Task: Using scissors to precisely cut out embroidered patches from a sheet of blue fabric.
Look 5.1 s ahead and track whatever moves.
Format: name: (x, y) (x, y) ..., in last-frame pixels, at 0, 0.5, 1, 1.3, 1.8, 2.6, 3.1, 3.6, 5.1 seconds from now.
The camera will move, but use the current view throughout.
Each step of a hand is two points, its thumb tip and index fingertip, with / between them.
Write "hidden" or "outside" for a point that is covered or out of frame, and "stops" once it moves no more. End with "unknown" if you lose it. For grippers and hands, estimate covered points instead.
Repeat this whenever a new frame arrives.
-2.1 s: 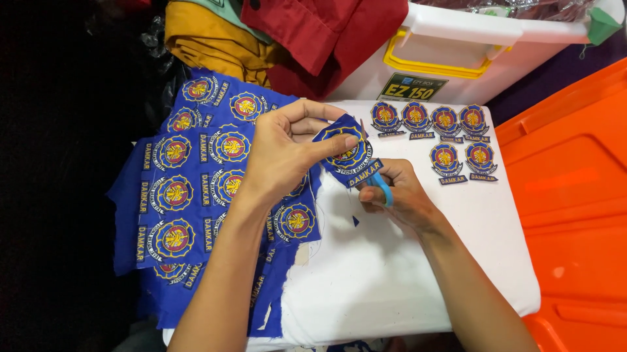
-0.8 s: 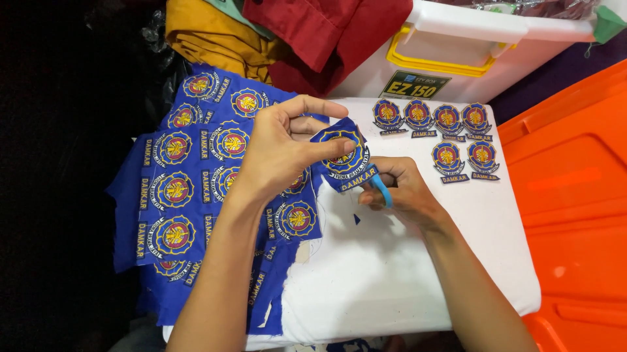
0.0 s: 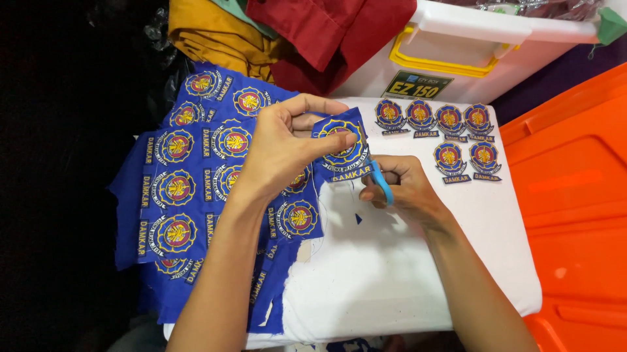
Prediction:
left hand: (349, 142)/(341, 108) (347, 144)/(340, 106) (346, 149)/(340, 110) (346, 151)/(339, 111) (343, 154)/(341, 114) (348, 154)/(345, 114) (349, 151)/(342, 115) (352, 143)/(344, 115) (358, 137)/(343, 113)
right hand: (353, 194)/(372, 193) (354, 194)/(372, 194) (354, 200)/(370, 198) (356, 199)/(374, 197) (354, 202)/(372, 200) (358, 203)/(373, 202) (357, 197)/(369, 199) (358, 198)/(370, 200) (352, 188)/(359, 193)

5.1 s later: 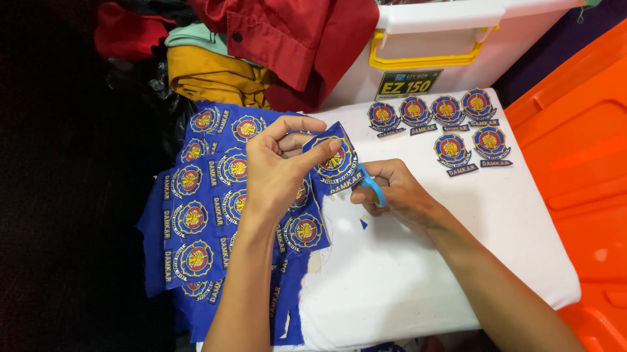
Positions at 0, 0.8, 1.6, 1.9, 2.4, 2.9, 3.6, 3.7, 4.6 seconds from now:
blue embroidered DAMKAR patch with untrimmed fabric: (333, 158) (335, 159) (337, 156) (338, 154) (339, 157) (340, 157) (337, 155) (337, 156) (314, 151)
left hand: (339, 147)/(323, 126) (341, 145)/(323, 127) (341, 143)/(321, 126) (341, 143)/(322, 127) (344, 144)/(323, 127) (345, 144)/(324, 127) (342, 145)/(321, 127) (341, 146)/(321, 127) (323, 143)/(310, 114)

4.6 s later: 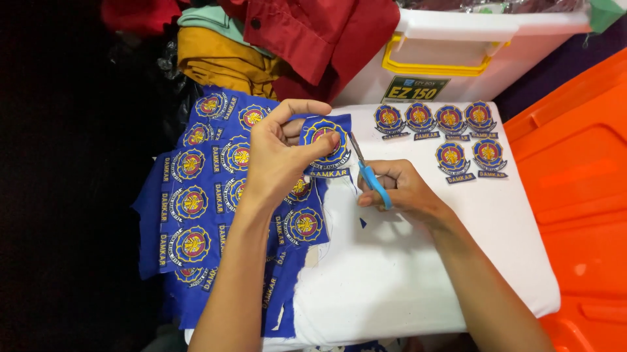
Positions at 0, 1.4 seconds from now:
small blue-handled scissors: (366, 171) (384, 162)
right hand: (353, 197)/(365, 196) (368, 190)/(383, 188)

